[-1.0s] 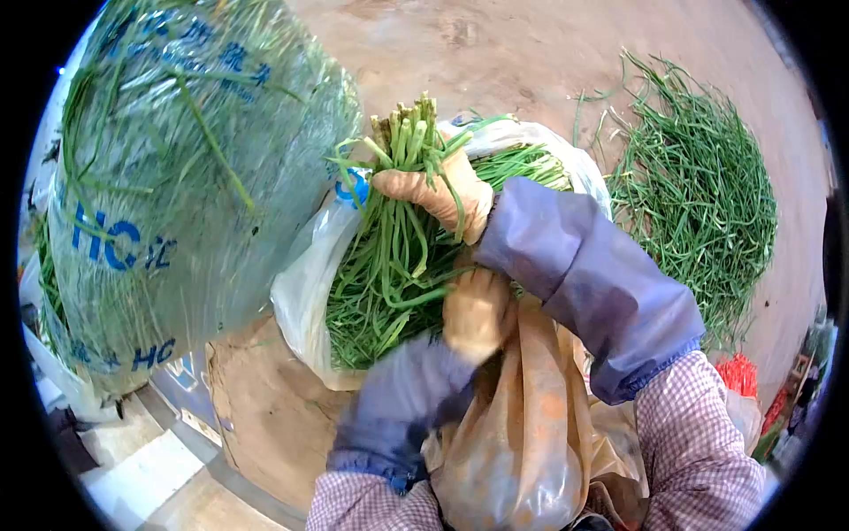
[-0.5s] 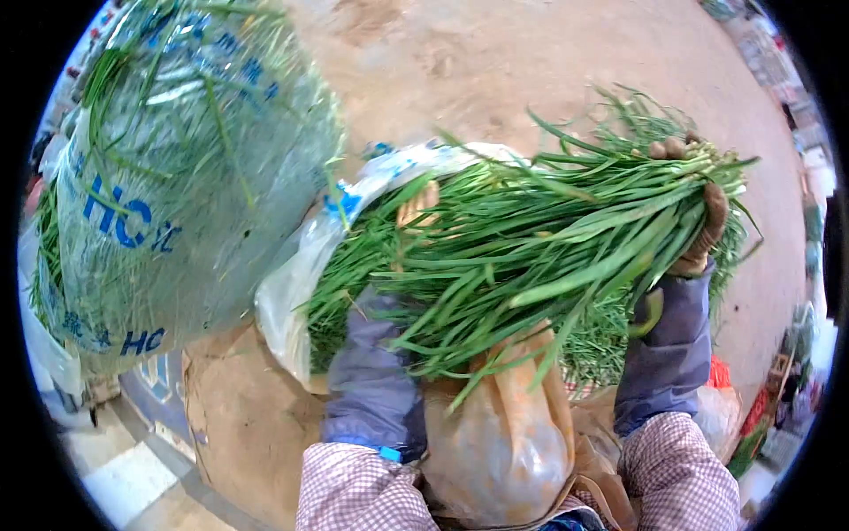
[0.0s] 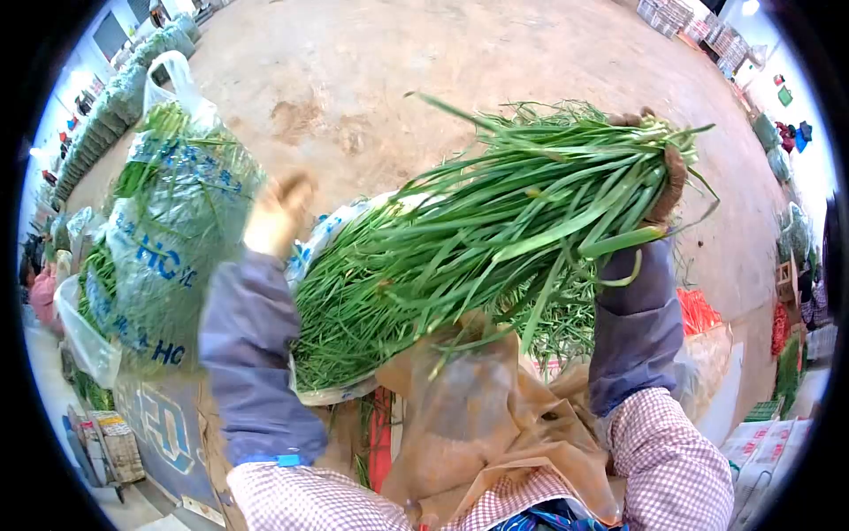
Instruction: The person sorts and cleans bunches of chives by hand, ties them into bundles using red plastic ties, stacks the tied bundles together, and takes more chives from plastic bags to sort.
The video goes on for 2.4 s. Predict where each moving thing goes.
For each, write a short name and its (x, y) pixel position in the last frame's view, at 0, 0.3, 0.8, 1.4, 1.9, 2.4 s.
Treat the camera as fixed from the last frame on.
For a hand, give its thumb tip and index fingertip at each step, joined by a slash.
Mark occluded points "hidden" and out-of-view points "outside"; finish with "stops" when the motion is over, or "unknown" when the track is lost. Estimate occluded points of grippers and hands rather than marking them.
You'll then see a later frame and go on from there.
bunch of green chives: (531, 206) (503, 394) (545, 406) (579, 416) (565, 386) (493, 391)
left hand: (310, 189)/(303, 169) (628, 321)/(562, 178) (410, 465)/(403, 411) (559, 450)/(566, 403) (556, 418)/(538, 369) (525, 351)/(517, 364)
right hand: (675, 152)/(643, 111) (676, 265)/(613, 199) (651, 316)/(617, 281) (630, 302)/(600, 303) (590, 384)/(552, 378) (510, 339)/(489, 350)

